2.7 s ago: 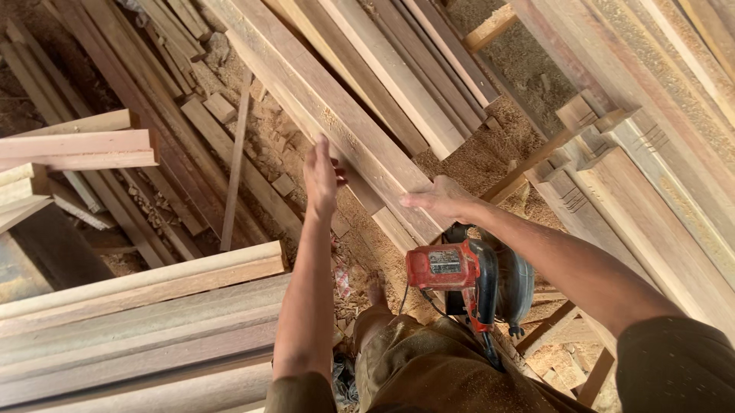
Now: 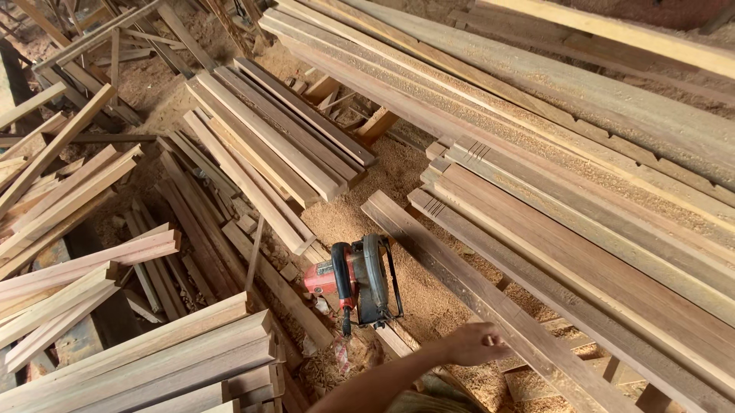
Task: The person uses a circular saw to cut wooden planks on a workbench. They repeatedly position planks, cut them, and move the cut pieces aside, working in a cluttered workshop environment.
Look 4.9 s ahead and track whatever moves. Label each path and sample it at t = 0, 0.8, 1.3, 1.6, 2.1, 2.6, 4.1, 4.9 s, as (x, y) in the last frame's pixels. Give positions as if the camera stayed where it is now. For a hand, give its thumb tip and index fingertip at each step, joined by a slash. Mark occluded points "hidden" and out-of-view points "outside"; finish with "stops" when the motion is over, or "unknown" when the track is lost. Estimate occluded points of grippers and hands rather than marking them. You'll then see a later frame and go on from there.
red and grey circular saw: (357, 281) (357, 281) (357, 281) (357, 281) (357, 281) (363, 277) (363, 284) (305, 289)
long brownish rebated wooden plank: (505, 310) (479, 315) (479, 315) (479, 315) (479, 315) (479, 315) (467, 291) (494, 324)
left hand: (517, 354)/(499, 352) (242, 326)/(232, 334) (160, 371)/(152, 398) (164, 405)/outside (267, 322)/(270, 330) (371, 262)/(337, 251) (370, 269)/(359, 265) (300, 292)/(301, 285)

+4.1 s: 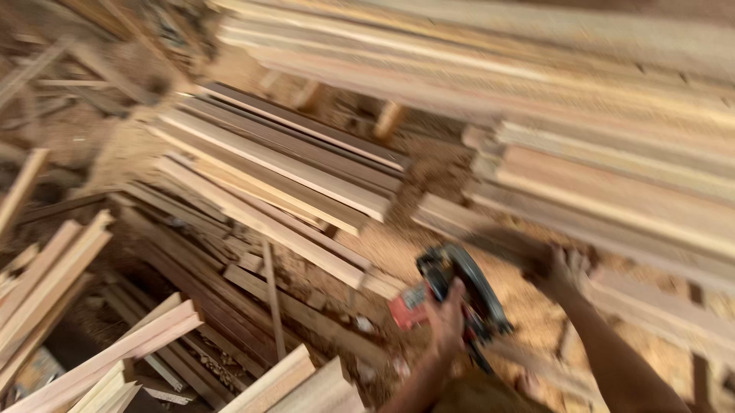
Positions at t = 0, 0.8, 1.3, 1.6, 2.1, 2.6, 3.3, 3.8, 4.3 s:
red and grey circular saw: (450, 298) (416, 330) (425, 320) (441, 312) (453, 309) (451, 307) (447, 303) (452, 302) (455, 299)
long brownish rebated wooden plank: (580, 275) (627, 303) (651, 342) (654, 345) (634, 345) (631, 346) stops
left hand: (458, 281)/(434, 279) (416, 336)/(410, 327) (425, 336)/(422, 329) (440, 320)/(436, 314) (434, 292)/(445, 287) (433, 288)/(441, 296) (429, 285)/(433, 276) (435, 282)/(442, 279) (435, 279)/(445, 287)
right hand: (518, 275)/(548, 235) (512, 288)/(522, 241) (541, 344)/(551, 296) (481, 301)/(496, 274) (479, 305)/(494, 282) stops

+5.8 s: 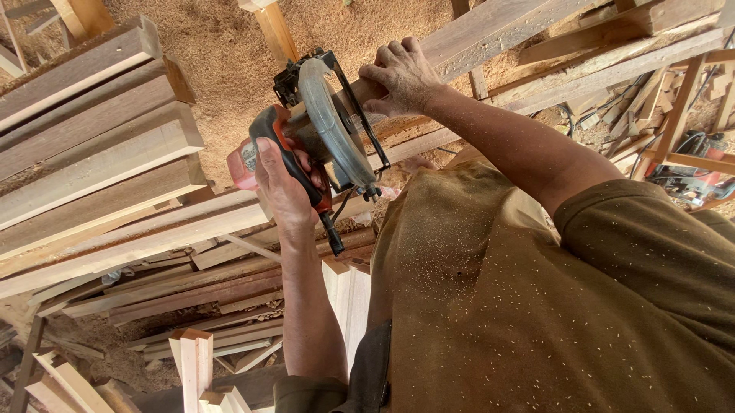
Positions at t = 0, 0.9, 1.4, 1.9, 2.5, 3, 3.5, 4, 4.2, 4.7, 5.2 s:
red and grey circular saw: (305, 137) (302, 130) (290, 110) (304, 155) (303, 145) (298, 142) (330, 132) (375, 199) (425, 196) (527, 128) (551, 80)
long brownish rebated wooden plank: (500, 25) (498, 30) (500, 27) (501, 20) (502, 16) (640, 1) outside outside outside (652, 12) outside
left hand: (258, 143)/(286, 123) (253, 135)/(286, 122) (230, 109)/(268, 101) (254, 167)/(285, 147) (251, 155)/(278, 137) (230, 124)/(256, 130) (283, 95)/(306, 97) (303, 223)/(326, 195) (375, 211)/(390, 192) (500, 127)/(503, 106) (515, 76)/(523, 94)
right hand: (368, 113)/(363, 73) (368, 118)/(364, 79) (369, 115)/(362, 77) (361, 112)/(360, 74) (357, 115)/(363, 71) (350, 135)/(345, 70) (363, 129)/(356, 70) (623, 2)/outside (600, 5)/outside (526, 49)/outside (521, 42)/outside

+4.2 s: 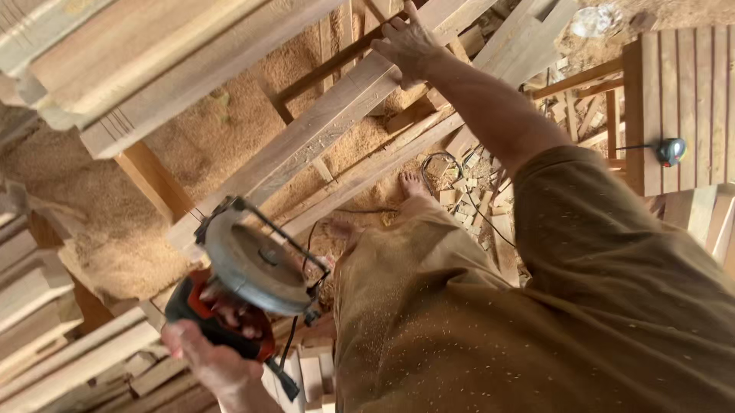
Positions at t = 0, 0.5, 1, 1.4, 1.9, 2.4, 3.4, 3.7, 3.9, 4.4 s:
red and grey circular saw: (243, 283) (322, 207) (338, 166) (340, 160) (337, 158) (334, 153) (327, 143) (324, 139) (321, 135) (315, 126)
long brownish rebated wooden plank: (339, 112) (367, 117) (370, 106) (371, 103) (370, 102) (370, 101) stops
left hand: (182, 313)/(214, 287) (288, 215)/(302, 194) (299, 173)/(325, 178) (298, 170)/(323, 173) (295, 168)/(320, 168) (297, 159)/(319, 157) (287, 147)/(312, 152) (285, 143)/(309, 150) (281, 140)/(307, 148) (269, 127)/(296, 133)
right hand: (398, 92)/(372, 43) (356, 132)/(346, 95) stops

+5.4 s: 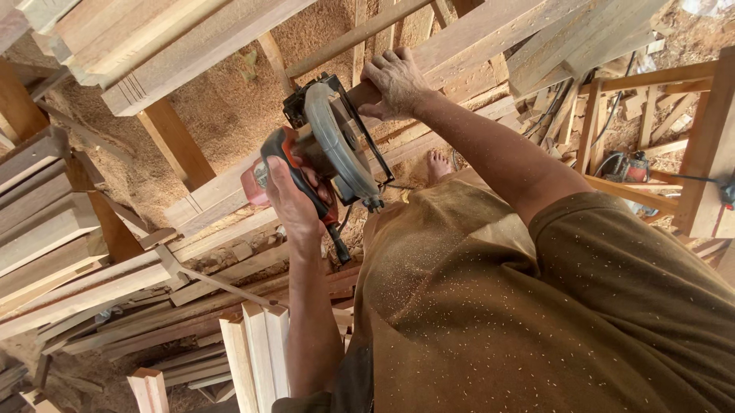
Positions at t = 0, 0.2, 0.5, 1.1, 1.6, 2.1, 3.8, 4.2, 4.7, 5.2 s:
red and grey circular saw: (316, 155) (309, 141) (302, 125) (292, 150) (219, 266) (188, 296) (325, 227) (332, 249) (402, 188) (468, 141)
long brownish rebated wooden plank: (363, 99) (364, 99) (365, 98) (364, 97) (361, 95) (313, 82) (306, 94) (293, 100) (289, 109) (300, 115)
left hand: (267, 160)/(297, 147) (256, 144)/(291, 139) (245, 128)/(279, 133) (237, 153)/(269, 142) (181, 287)/(200, 258) (156, 322)/(188, 300) (255, 227)/(275, 205) (278, 271)/(296, 246) (364, 192)/(383, 180) (439, 128)/(450, 134)
right hand: (361, 116)/(367, 78) (362, 116)/(368, 81) (362, 115)/(368, 81) (371, 108)/(364, 73) (334, 148)/(298, 92) (290, 127)/(250, 83) (527, 18)/(535, 4) (526, 63)/(540, 30) (502, 78)/(507, 47) (489, 89)/(495, 52)

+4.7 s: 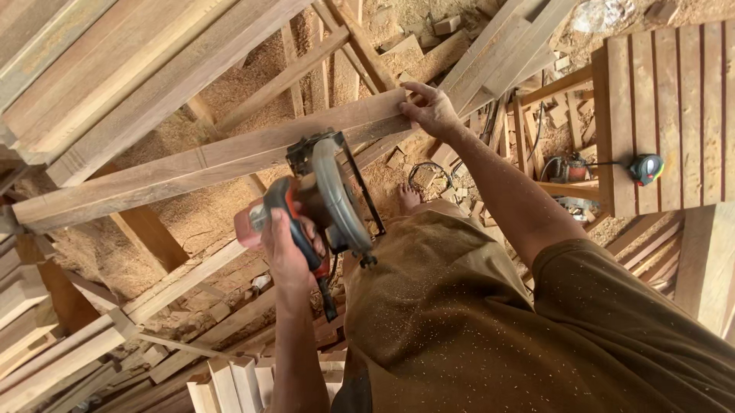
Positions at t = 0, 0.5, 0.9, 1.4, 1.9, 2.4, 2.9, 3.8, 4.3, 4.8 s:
red and grey circular saw: (310, 206) (360, 159) (367, 151) (365, 147) (364, 143) (363, 139) (363, 136) (360, 126) (358, 116) (353, 94)
long brownish rebated wooden plank: (224, 161) (231, 163) (243, 164) stops
left hand: (272, 213)/(295, 203) (326, 151)/(348, 157) (325, 141)/(347, 147) (325, 137)/(344, 150) (320, 131)/(341, 145) (323, 126)/(341, 140) (324, 126)/(343, 136) (316, 112)/(337, 129) (314, 97)/(335, 115) (306, 63)/(325, 88)
right hand: (403, 109)/(403, 84) (395, 119)/(393, 89) (396, 121)/(393, 92) (395, 121)/(392, 94) (394, 122)/(392, 95) stops

